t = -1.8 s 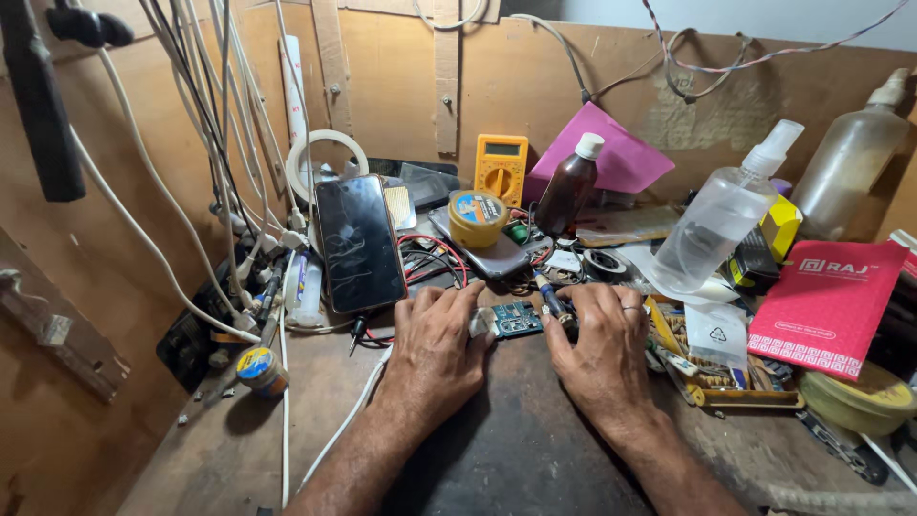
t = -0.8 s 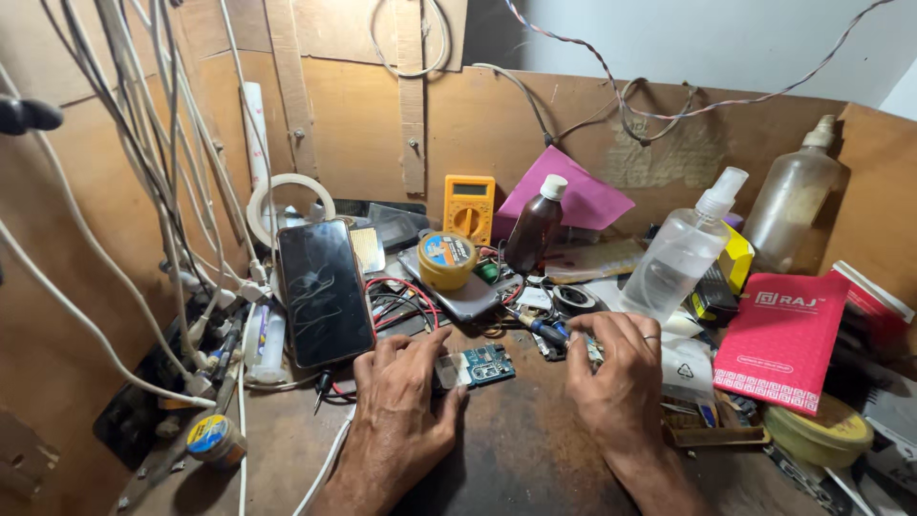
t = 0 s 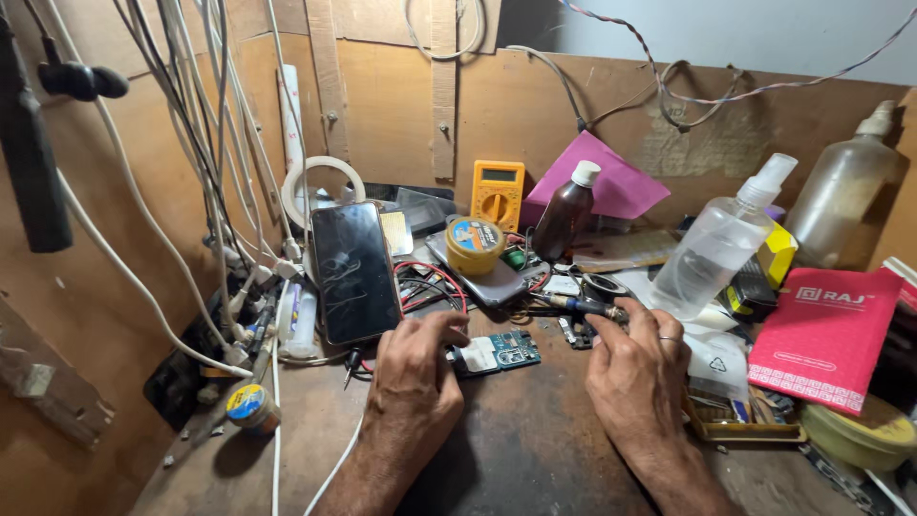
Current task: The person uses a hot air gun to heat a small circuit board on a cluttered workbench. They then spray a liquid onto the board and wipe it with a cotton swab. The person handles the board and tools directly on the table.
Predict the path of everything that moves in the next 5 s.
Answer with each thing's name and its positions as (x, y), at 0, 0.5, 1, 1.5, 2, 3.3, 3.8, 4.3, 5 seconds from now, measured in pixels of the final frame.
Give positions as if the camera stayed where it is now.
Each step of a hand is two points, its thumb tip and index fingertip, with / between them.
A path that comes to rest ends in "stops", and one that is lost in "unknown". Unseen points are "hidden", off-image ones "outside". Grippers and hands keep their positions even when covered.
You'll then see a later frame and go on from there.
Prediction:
small green circuit board: (493, 353) (497, 354) (503, 358) (503, 357) (495, 360) (500, 355) (493, 363) (500, 351) (507, 367)
clear plastic spray bottle: (715, 251) (715, 251) (715, 251) (715, 251) (715, 251) (715, 251) (715, 251) (715, 251) (656, 400)
small clear bottle cap: (777, 169) (777, 169) (777, 169) (777, 169) (777, 169) (777, 169) (777, 169) (776, 162) (716, 274)
blue-handled soldering iron: (585, 307) (579, 314) (584, 316) (580, 329) stops
left hand: (438, 355)/(458, 322) (472, 367)/(460, 321) (485, 386)/(472, 312) (486, 382)/(473, 316) (475, 399)/(439, 303) (472, 385)/(458, 317) (471, 391)/(455, 315) (476, 390)/(463, 318) (511, 384)/(512, 322)
right hand: (597, 345)/(595, 321) (591, 348)/(594, 335) (571, 363)/(593, 342) (574, 359)/(597, 336) (574, 361)/(600, 343) (569, 356)/(595, 333) (701, 268)/(745, 255) (685, 228)/(743, 219) (624, 361)/(652, 316)

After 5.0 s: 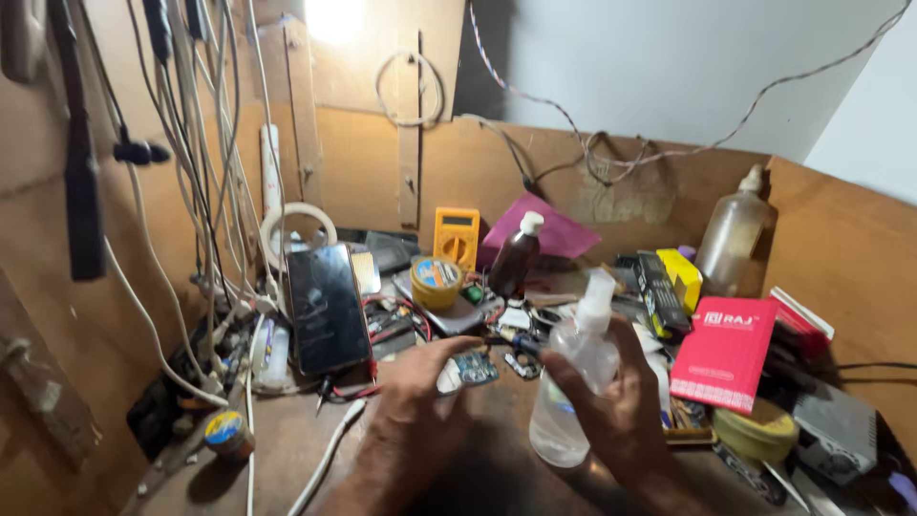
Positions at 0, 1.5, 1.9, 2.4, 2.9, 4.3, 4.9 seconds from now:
clear plastic spray bottle: (573, 387) (580, 360) (579, 360) (579, 364) (583, 365) (585, 371) (579, 368)
left hand: (465, 386)/(464, 333) (607, 381)/(554, 325) (606, 382)/(555, 324) (604, 383)/(556, 326) (604, 389)/(553, 329) (611, 391)/(564, 343) (611, 400)/(560, 350)
right hand: (551, 360)/(574, 327) (594, 279)/(579, 288) (585, 289)/(578, 295) (603, 290)/(587, 285) (606, 297)/(595, 300) (640, 320)/(580, 313) (579, 314)/(585, 306)

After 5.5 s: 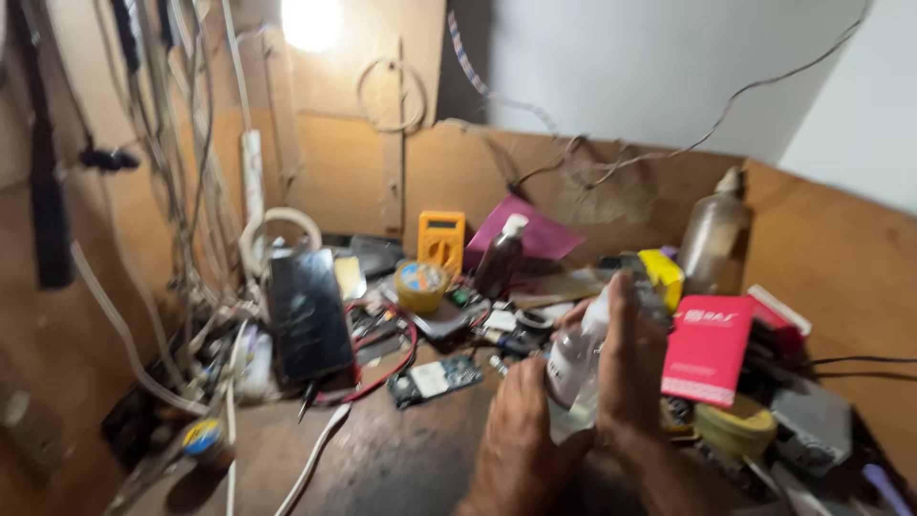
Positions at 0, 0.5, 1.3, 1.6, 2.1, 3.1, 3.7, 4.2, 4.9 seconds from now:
small green circuit board: (434, 378) (451, 385) (379, 329) (378, 331) (383, 332) (386, 338) (395, 344) (389, 348) (386, 338)
clear plastic spray bottle: (576, 373) (566, 383) (486, 373) (487, 376) (489, 379) (503, 366) (526, 373) (515, 385) (492, 392)
left hand: (586, 437)/(540, 357) (447, 397)/(433, 371) (373, 316)/(379, 310) (369, 325)/(376, 307) (374, 329)/(381, 312) (375, 335)/(385, 315) (386, 343)/(395, 319) (380, 346)/(390, 325) (373, 339)/(381, 323)
right hand: (629, 278)/(574, 322) (589, 268)/(544, 318) (409, 300)/(439, 340) (403, 306)/(435, 339) (404, 310)/(432, 338) (421, 301)/(454, 327) (493, 293)/(502, 298) (522, 269)/(495, 302) (419, 293)/(452, 344)

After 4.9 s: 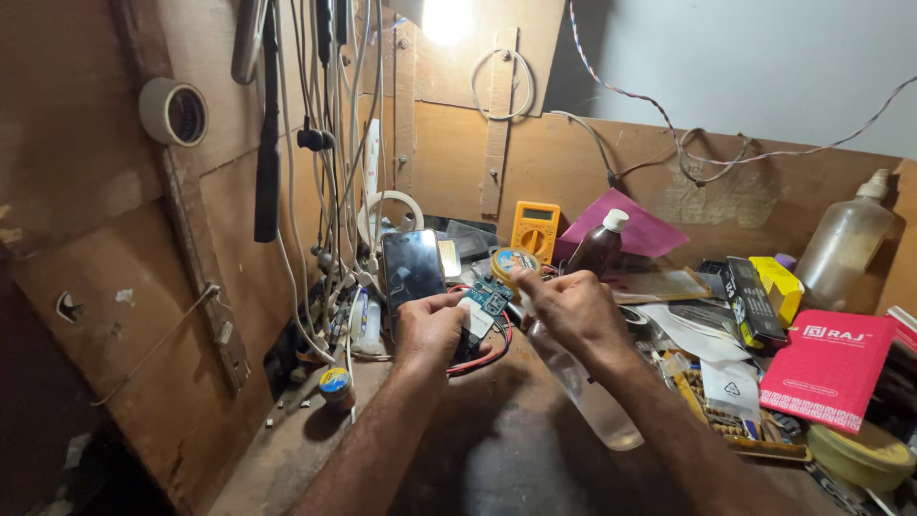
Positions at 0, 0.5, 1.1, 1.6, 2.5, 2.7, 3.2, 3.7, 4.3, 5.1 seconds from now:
small green circuit board: (480, 311) (479, 312) (481, 321) (487, 316) (491, 320) (492, 320) (489, 321) (497, 317) (482, 322) (482, 330)
clear plastic spray bottle: (580, 376) (571, 378) (572, 379) (575, 382) (605, 370) (605, 368) (609, 358) (613, 349) (591, 372) (581, 377)
left hand: (464, 311)/(471, 297) (466, 304)/(474, 293) (472, 312)/(485, 299) (477, 314)/(490, 299) (479, 318)/(491, 301) (477, 322)/(489, 301) (476, 324)/(487, 301) (480, 319)/(488, 300) (466, 323)/(474, 307) (472, 333)/(484, 310)
right hand: (516, 272)/(541, 325) (497, 290)/(517, 328) (496, 289)/(517, 328) (499, 300)/(524, 329) (533, 319)/(532, 313) (531, 315)/(525, 314) (549, 282)/(537, 300) (581, 246)/(553, 262) (515, 276)/(535, 318) (501, 296)/(520, 330)

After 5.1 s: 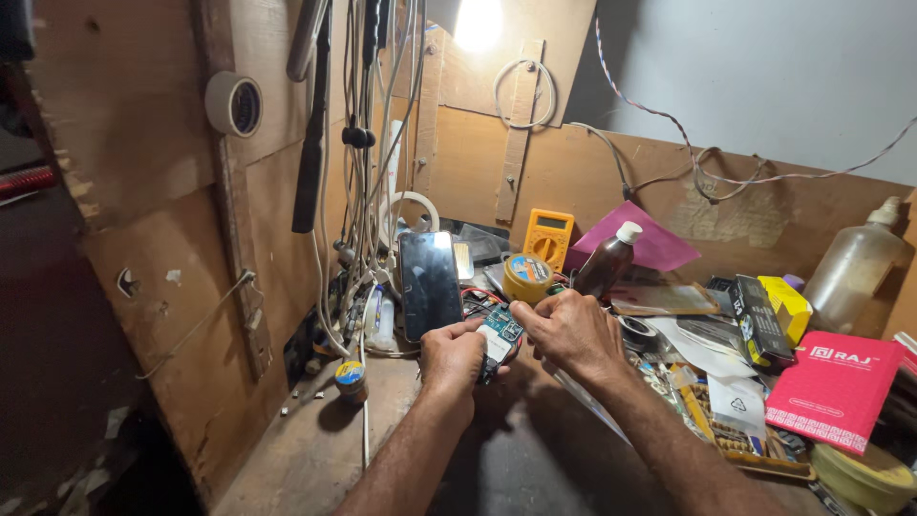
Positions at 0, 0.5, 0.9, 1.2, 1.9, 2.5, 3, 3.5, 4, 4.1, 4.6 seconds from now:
small green circuit board: (496, 338) (500, 344) (515, 362) (528, 380) (521, 389) stops
clear plastic spray bottle: (590, 390) (593, 390) (642, 382) (648, 374) (627, 358) (634, 353) (628, 355) (637, 341) (637, 347) (638, 347) (640, 338)
small clear bottle cap: hidden hidden hidden hidden hidden (691, 347) (681, 301) (673, 272) (663, 290) (662, 294) (674, 275)
left hand: (483, 340)/(496, 318) (489, 343)/(500, 325) (500, 357)/(507, 345) (518, 372)/(505, 353) (660, 386)/(630, 323) (655, 389)/(622, 331) (649, 393)/(614, 332) (647, 383)/(604, 314) (653, 387)/(613, 318) (658, 389)/(618, 323) (672, 368)/(628, 319)
right hand: (515, 306)/(531, 340) (521, 309)/(542, 338) (591, 264)/(596, 305) (679, 254)/(648, 292) (666, 287)/(641, 289) (676, 349)/(687, 341) (675, 312)/(668, 293) (687, 277)/(662, 260) (633, 290)/(640, 281) (636, 292)/(642, 291) (605, 242)/(613, 236)

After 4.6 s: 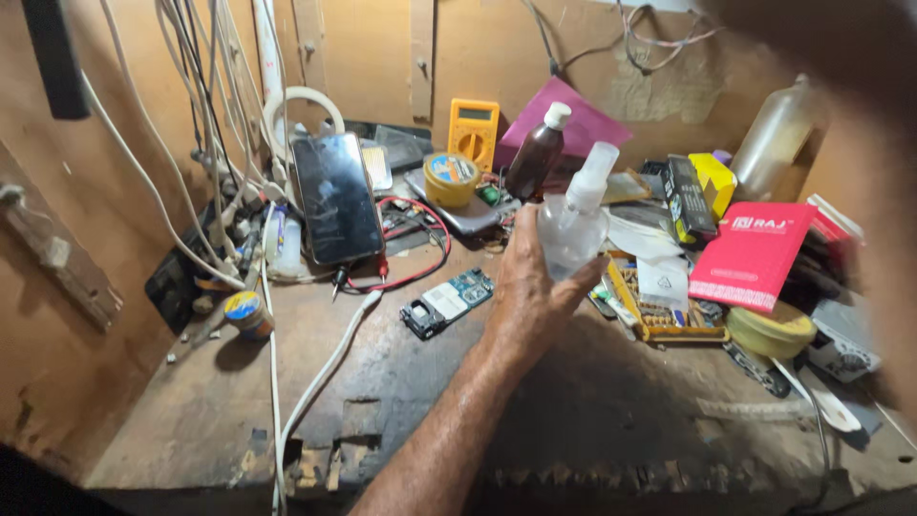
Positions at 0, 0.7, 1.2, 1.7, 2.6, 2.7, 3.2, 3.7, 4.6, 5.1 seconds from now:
small green circuit board: (447, 302) (447, 302) (447, 302) (447, 302) (447, 302) (447, 302) (447, 302) (447, 302) (455, 291) (463, 288)
clear plastic spray bottle: (572, 232) (566, 235) (556, 243) (565, 252) (687, 97) (667, 112) (640, 131) (629, 133) stops
small clear bottle cap: (603, 158) (594, 145) (609, 131) (607, 155) (753, 7) (723, 30) (670, 54) (655, 55) stops
left hand: (603, 258)/(559, 213) (610, 303)/(546, 229) (576, 298)/(511, 220) (524, 285)/(494, 224) (509, 322)/(513, 290) (510, 312)/(514, 290) (500, 310)/(479, 256) (419, 252)/(364, 223) (459, 313)/(433, 263) (459, 320)/(440, 270)
right hand: (530, 128)/(541, 124) (621, 80)/(595, 88) (613, 186)/(606, 167) (544, 281)/(575, 229) (650, 127)/(672, 124) (636, 140)/(666, 134) (616, 156)/(671, 144) (632, 145)/(706, 122) (619, 192)/(622, 188) (592, 286)/(606, 285)

